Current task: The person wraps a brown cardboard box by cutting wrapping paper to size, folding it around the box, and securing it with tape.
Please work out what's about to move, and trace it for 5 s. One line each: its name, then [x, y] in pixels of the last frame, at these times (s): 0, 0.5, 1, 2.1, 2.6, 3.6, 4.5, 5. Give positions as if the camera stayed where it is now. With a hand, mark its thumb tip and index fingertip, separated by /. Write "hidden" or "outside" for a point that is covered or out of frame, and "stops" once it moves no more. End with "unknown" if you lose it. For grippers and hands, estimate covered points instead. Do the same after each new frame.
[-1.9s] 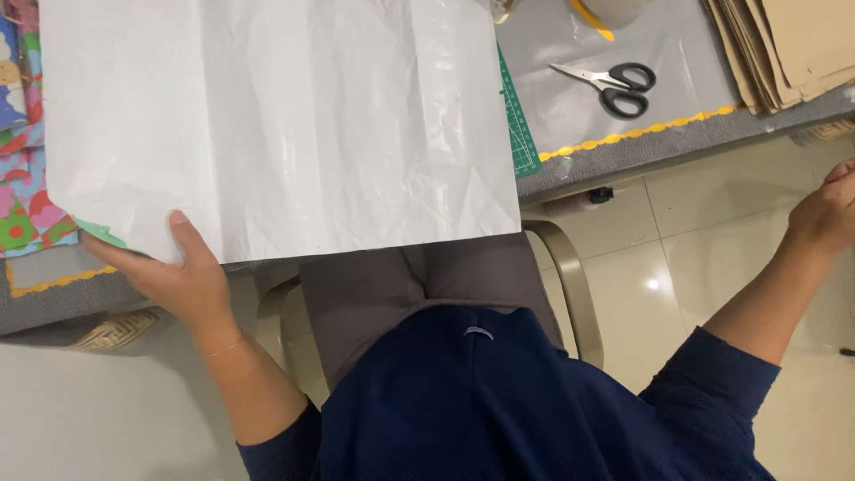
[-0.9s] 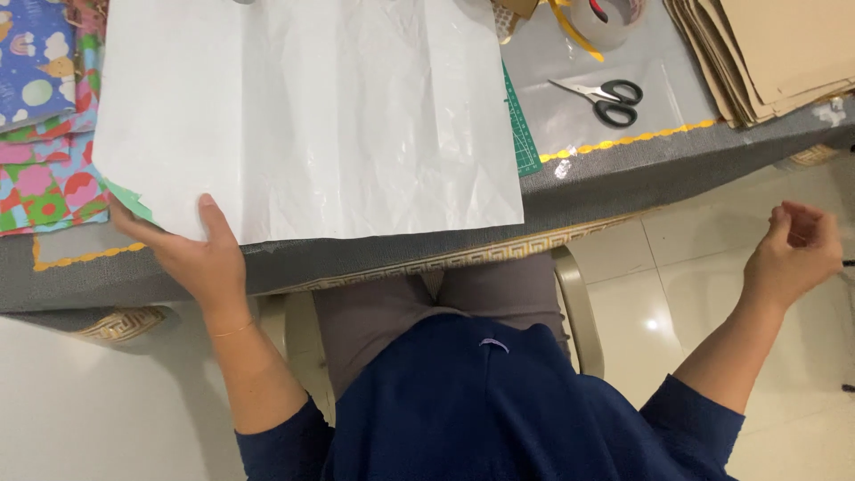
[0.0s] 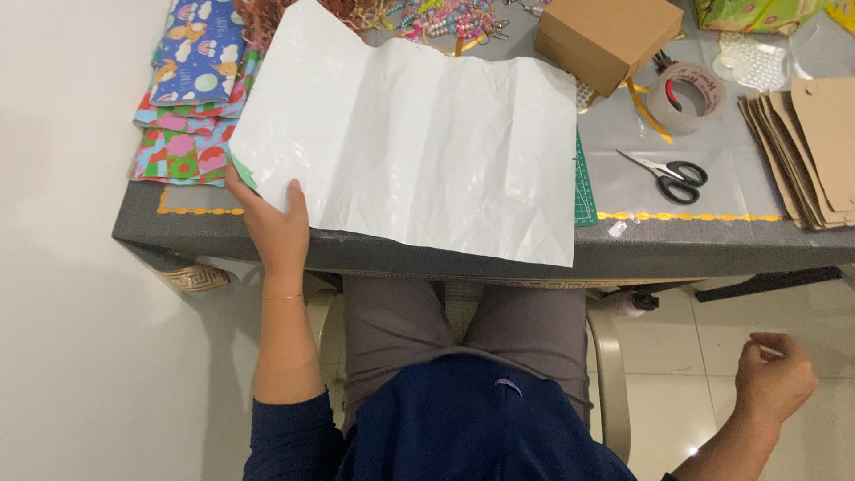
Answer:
green patterned wrapping paper with white back: [407, 144] [420, 136] [440, 125] [436, 77] [419, 80] stops
brown cardboard box: [608, 36] [608, 36] [608, 36] outside [442, 91] [424, 81] stops
left hand: [290, 185]/[232, 157] [310, 178]/[233, 153] [301, 146]/[245, 96] outside outside [459, 11]/[455, 1] [137, 233]/[158, 220] [157, 264]/[160, 256]
right hand: [758, 350]/[753, 339] [785, 312]/[786, 312] [630, 147]/[723, 68] outside [485, 128]/[453, 27] [510, 50]/[481, 16] [488, 27]/[479, 15] [478, 26]/[470, 15]

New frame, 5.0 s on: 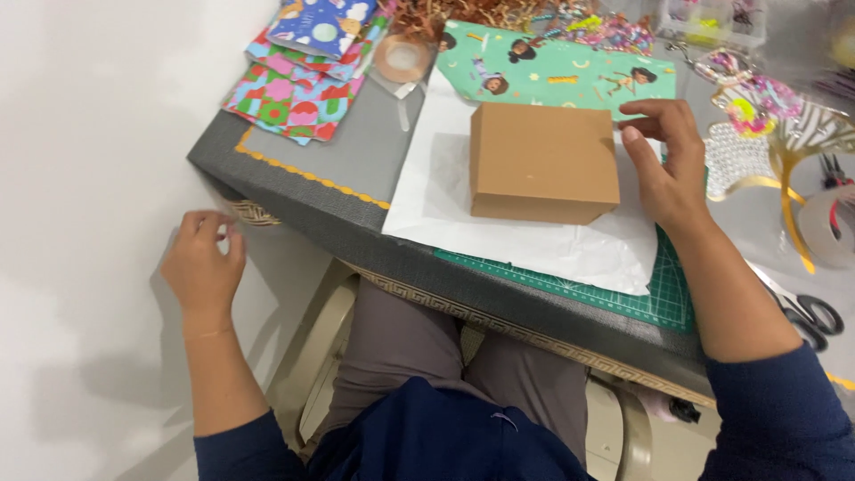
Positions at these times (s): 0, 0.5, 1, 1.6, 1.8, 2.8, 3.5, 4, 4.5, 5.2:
green patterned wrapping paper with white back: [534, 160] [534, 160] [534, 160] [528, 157] [529, 157] [526, 142] [526, 133] [532, 134] [532, 134] [546, 151]
brown cardboard box: [544, 163] [544, 163] [543, 165] [541, 146] [540, 147] [533, 139] stops
left hand: [226, 234]/[232, 227] [236, 246]/[222, 267] [354, 250]/[363, 203] [440, 227]/[454, 220] [470, 205]/[466, 224] [487, 172]/[478, 172] [477, 156]/[476, 149] [478, 159]/[486, 152] [522, 217]/[540, 179] [518, 208]/[544, 181]
right hand: [629, 128]/[623, 109] [649, 120]/[629, 128] [580, 231]/[597, 108] [564, 214]/[590, 109] [563, 215]/[586, 113] [586, 199]/[584, 200] [594, 212]/[597, 188] [598, 189]/[604, 192] [599, 188]/[606, 191] [612, 194]/[593, 205]

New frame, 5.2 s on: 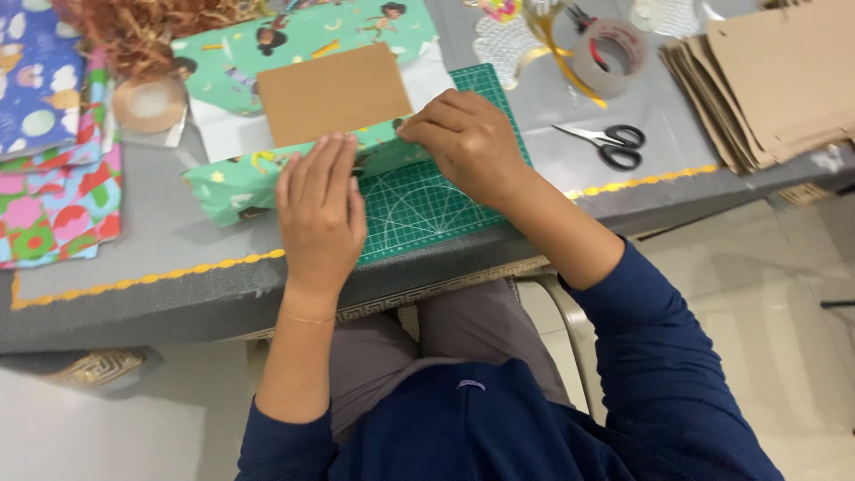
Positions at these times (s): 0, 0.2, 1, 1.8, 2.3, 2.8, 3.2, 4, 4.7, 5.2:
green patterned wrapping paper with white back: [321, 114] [327, 116] [320, 142] stops
clear tape roll: [609, 57] [609, 57] [539, 142] [466, 230] [459, 242] [452, 249] [472, 272] [492, 236] [532, 160] [524, 160]
black-handled scissors: [604, 142] [604, 142] [604, 142] [604, 142] [604, 142] [604, 142] [604, 142] [604, 142] [635, 114] [593, 139]
left hand: [348, 178]/[353, 141] [351, 180]/[356, 142] [425, 260]/[421, 223] [426, 260]/[414, 230] [413, 251]/[412, 242] [400, 246]/[402, 242] [397, 259]/[407, 267] [515, 225]/[514, 167] [542, 147]/[540, 57] [538, 151]/[532, 57]
right hand: [413, 120]/[406, 138] [464, 118]/[456, 125] [567, 177]/[565, 174] [494, 263]/[485, 264] [488, 266]/[477, 273] [486, 274]/[474, 277] [522, 264]/[511, 265] [546, 212]/[520, 189] [646, 137]/[650, 106] [607, 167]/[596, 118]

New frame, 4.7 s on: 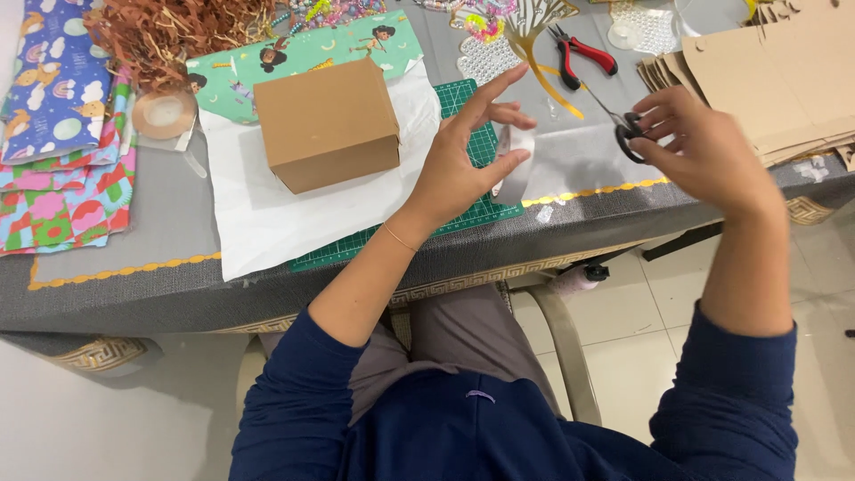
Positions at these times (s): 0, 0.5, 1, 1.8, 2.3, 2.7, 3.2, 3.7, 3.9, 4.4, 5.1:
green patterned wrapping paper with white back: [321, 147] [321, 147] [321, 147] [321, 147] [321, 147] [321, 147] [321, 147] [321, 147] [321, 147] [307, 122] [308, 99]
clear tape roll: [513, 163] [505, 163] [503, 164] [503, 165] [502, 167] [504, 164] [570, 112] stops
black-handled scissors: [620, 124] [575, 146] [567, 146] [572, 141] [598, 135] stops
small piece of clear tape: hidden hidden hidden hidden [512, 123] [503, 119] [430, 153] [415, 163] [426, 163] hidden hidden
left hand: [526, 153]/[518, 70] [523, 157]/[511, 70] [523, 161]/[512, 75] [521, 165]/[513, 76] [521, 169]/[493, 65] [517, 170]/[478, 65] [429, 199]/[388, 119] [408, 216]/[358, 139] [381, 253]/[362, 180] [320, 178]/[315, 172] [316, 129]/[283, 127]
right hand: [635, 147]/[638, 118] [594, 174]/[582, 128] [588, 169]/[574, 134] [591, 165]/[580, 127] [612, 145]/[609, 137] [500, 201]/[503, 120] [532, 132]/[551, 82] [427, 159]/[428, 157] [437, 152]/[434, 157] [401, 162]/[376, 134] [377, 105]/[361, 46]

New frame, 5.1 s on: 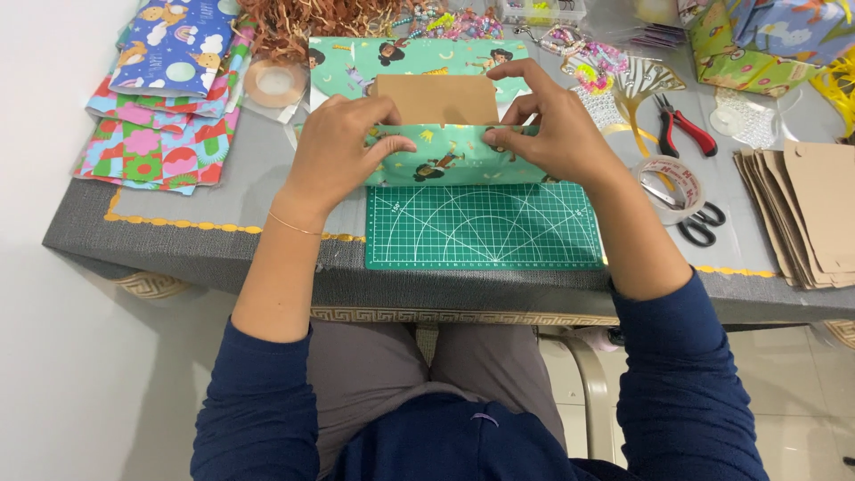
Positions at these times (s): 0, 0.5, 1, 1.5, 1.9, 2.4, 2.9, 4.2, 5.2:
green patterned wrapping paper with white back: [427, 118] [428, 119] [425, 121] [424, 117] [426, 116] [429, 122] [449, 171] [462, 155] [465, 155]
brown cardboard box: [436, 110] [436, 110] [436, 110] [436, 110] [436, 110] [436, 110] [447, 170] [448, 169] hidden
small piece of clear tape: hidden hidden [457, 127] [442, 133] [442, 138] [435, 140] hidden hidden hidden
left hand: [420, 145]/[389, 135] [450, 199]/[454, 157] [446, 192]/[458, 157] [438, 189]/[459, 159] [436, 191]/[458, 159] [436, 197]/[457, 159] [421, 195]/[422, 181] [451, 251]/[459, 212] [421, 247]/[427, 241]
right hand: [485, 138]/[488, 80] [485, 141]/[491, 90] [462, 123]/[462, 123] [445, 129]/[449, 134] [443, 138]/[445, 133] [434, 138]/[446, 94] [479, 117]/[484, 153] [533, 48]/[567, 69] [459, 211]/[437, 198]

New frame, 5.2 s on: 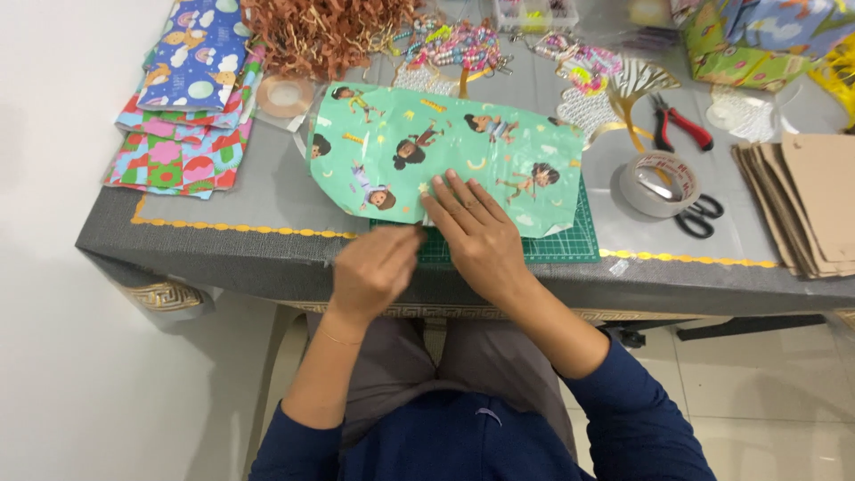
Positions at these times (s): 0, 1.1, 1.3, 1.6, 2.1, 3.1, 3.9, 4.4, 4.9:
green patterned wrapping paper with white back: [448, 158] [449, 146] [448, 147] [446, 149] [452, 137] [445, 138] [441, 135] [444, 139] [445, 131]
left hand: [413, 248]/[418, 242] [383, 182]/[387, 192] [359, 169]/[364, 178] [339, 165]/[346, 168] [419, 167]/[438, 143] [373, 193]/[369, 171] [340, 179]/[331, 194] [417, 166]/[432, 140] [437, 104]/[427, 51]
right hand: [446, 212]/[424, 199] [448, 180]/[446, 158] [449, 185]/[445, 161] [445, 193]/[441, 164] [483, 174]/[474, 133] [468, 181]/[470, 127] [479, 160]/[467, 129] [464, 182]/[465, 130] [465, 156]/[453, 141]

